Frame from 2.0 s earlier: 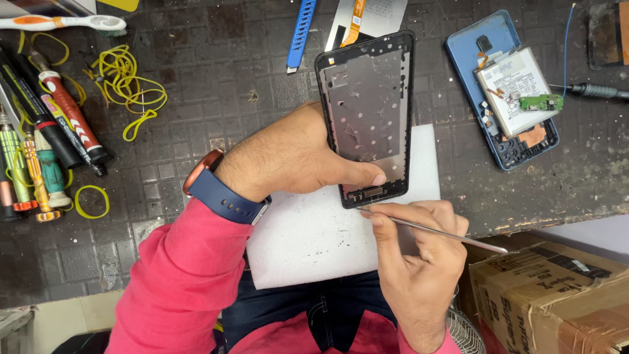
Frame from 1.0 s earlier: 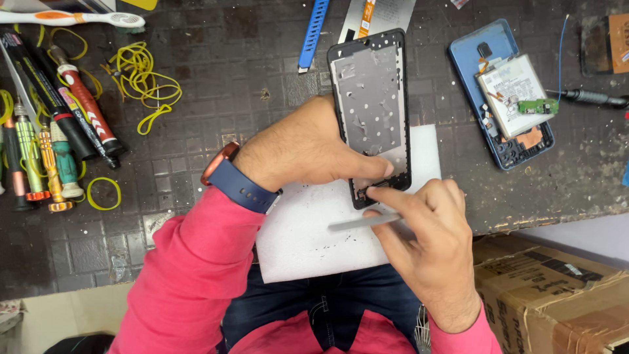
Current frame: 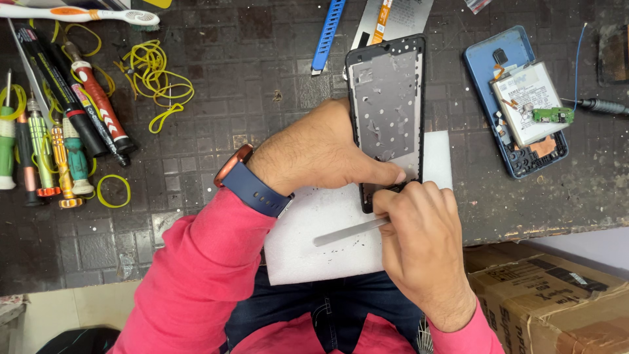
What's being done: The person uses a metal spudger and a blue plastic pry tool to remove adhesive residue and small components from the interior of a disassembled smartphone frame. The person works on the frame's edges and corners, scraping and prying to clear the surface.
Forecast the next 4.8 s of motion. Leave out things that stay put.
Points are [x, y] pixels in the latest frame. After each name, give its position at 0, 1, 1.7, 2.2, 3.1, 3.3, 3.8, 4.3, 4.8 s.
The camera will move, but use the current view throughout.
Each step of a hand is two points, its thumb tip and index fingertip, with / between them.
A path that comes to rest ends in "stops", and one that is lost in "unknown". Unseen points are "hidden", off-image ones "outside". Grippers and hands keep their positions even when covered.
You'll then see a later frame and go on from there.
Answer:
metal tweezers (spudger): [362, 228] [366, 256] [346, 241] [345, 233] [484, 236] [521, 257] [470, 246] [451, 223] [450, 200]
right hand: [389, 221]/[380, 206] [390, 228]/[381, 210] [381, 224]/[385, 223] [372, 234]/[382, 217] [482, 241]/[454, 228] [494, 255]/[453, 235] [439, 230]/[421, 218] [414, 223]/[415, 210] [403, 198]/[419, 187]

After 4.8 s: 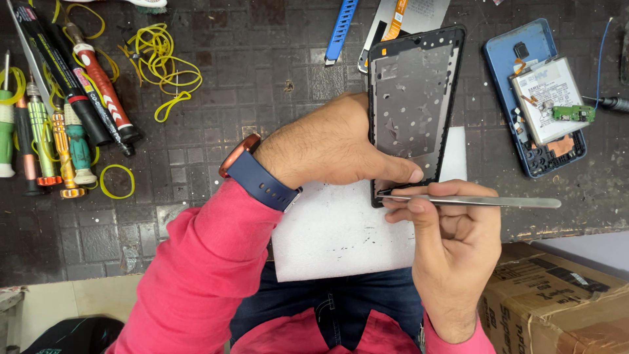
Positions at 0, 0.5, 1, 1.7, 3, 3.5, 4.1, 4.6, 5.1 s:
black smartphone frame: [413, 116] [412, 116] [410, 116] [410, 114] [410, 114] [409, 114] [413, 107] [411, 112] [396, 206]
metal tweezers (spudger): [469, 201] [464, 201] [448, 187] [458, 211] [463, 213] [451, 208] [482, 217] [525, 215] [560, 147]
left hand: [411, 179]/[405, 142] [412, 179]/[407, 143] [406, 178]/[408, 139] [409, 178]/[406, 139] [408, 178]/[405, 139] [408, 178]/[407, 139] [405, 172]/[399, 135] [436, 184]/[442, 130] [326, 35]/[394, 125]
right hand: [419, 197]/[436, 186] [408, 197]/[420, 188] [392, 194]/[399, 187] [398, 204]/[404, 197] [400, 200]/[406, 196] [392, 197]/[394, 194] [413, 205]/[412, 198] [458, 208]/[475, 222] [472, 176]/[491, 196]

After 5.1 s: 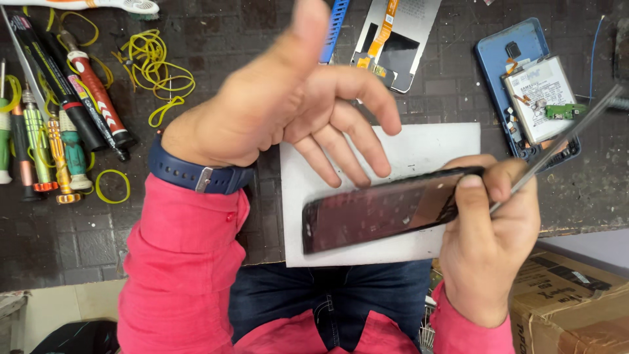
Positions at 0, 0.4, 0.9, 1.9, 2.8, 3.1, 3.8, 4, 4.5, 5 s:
black smartphone frame: [391, 209] [371, 180] [354, 185] stops
metal tweezers (spudger): [552, 149] [550, 139] [531, 206] [514, 199] [526, 226] [523, 217] [518, 204] [530, 214] [543, 223] [485, 275]
left hand: [313, 43]/[386, 130] [377, 191]/[386, 169] [366, 184]/[369, 150] [369, 185]/[364, 156] [368, 185]/[365, 156] [367, 186]/[363, 157] [369, 185]/[367, 157] [368, 184]/[368, 160] [372, 181]/[379, 161] [373, 182]/[383, 162]
right hand: [466, 179]/[485, 199] [530, 163]/[501, 181] [489, 204]/[500, 197] [457, 204]/[458, 200] [467, 206]/[470, 205] [464, 204]/[464, 201] [465, 199]/[463, 195] [481, 202]/[480, 195] [498, 205]/[494, 198] [452, 230]/[470, 224]

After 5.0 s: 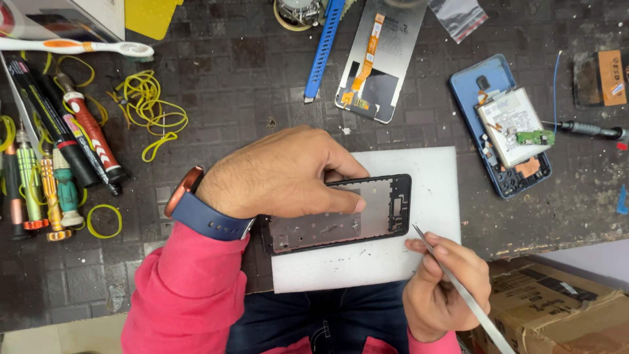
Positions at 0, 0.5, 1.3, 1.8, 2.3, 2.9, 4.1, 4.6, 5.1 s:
metal tweezers (spudger): [464, 293] [449, 288] [481, 236] [481, 238] [474, 201] [481, 175] [485, 228] [492, 251] [494, 249]
left hand: [355, 210]/[364, 190] [353, 211]/[381, 172] [356, 209]/[378, 166] [355, 211]/[380, 173] [355, 211]/[377, 173] [359, 210]/[376, 172] [354, 210]/[347, 180] [348, 208]/[342, 178] [347, 206]/[335, 180]
right hand: [432, 251]/[447, 244] [419, 242]/[432, 245] [423, 212]/[427, 207] [425, 223]/[427, 215] [421, 191]/[422, 187] [420, 178]/[425, 170] [435, 229]/[425, 222] [437, 234]/[451, 230] [438, 232]/[452, 227]

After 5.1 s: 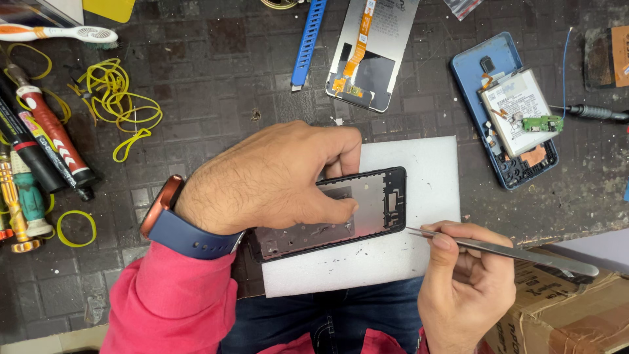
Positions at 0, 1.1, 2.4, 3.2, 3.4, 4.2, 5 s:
black smartphone frame: [330, 214] [328, 217] [331, 217] [355, 203] [372, 200] [356, 114] [362, 147]
metal tweezers (spudger): [501, 250] [497, 241] [489, 227] [493, 238] [492, 240] [486, 245] [482, 266]
left hand: [344, 209]/[330, 180] [346, 213]/[331, 180] [348, 209]/[331, 175] [347, 214]/[357, 139] [352, 201]/[360, 159] [363, 138]/[370, 33] [373, 152]/[369, 133]
right hand: [441, 232]/[455, 226] [442, 228]/[446, 226] [430, 226]/[429, 223] [439, 229]/[438, 228] [437, 231]/[438, 228] [436, 231]/[435, 231] [446, 248]/[455, 232]

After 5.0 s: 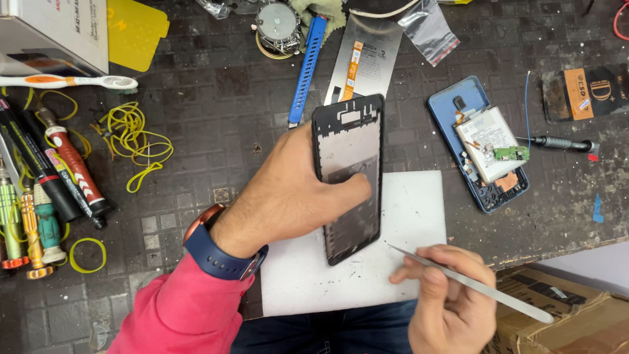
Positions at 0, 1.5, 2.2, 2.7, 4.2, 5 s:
black smartphone frame: [350, 177] [348, 204] [346, 200] [348, 200] [356, 224] [356, 226]
metal tweezers (spudger): [468, 282] [399, 320] [437, 268] [433, 271] outside [612, 137]
left hand: [359, 181]/[356, 165] [363, 201]/[351, 172] [362, 201]/[351, 164] [364, 201]/[353, 164] [380, 226]/[385, 189] [309, 117]/[286, 100]
right hand: [434, 266]/[442, 251] [385, 313]/[390, 322] [410, 270]/[408, 264] [404, 273]/[404, 269] [627, 244]/[598, 224] [618, 164]/[620, 148]

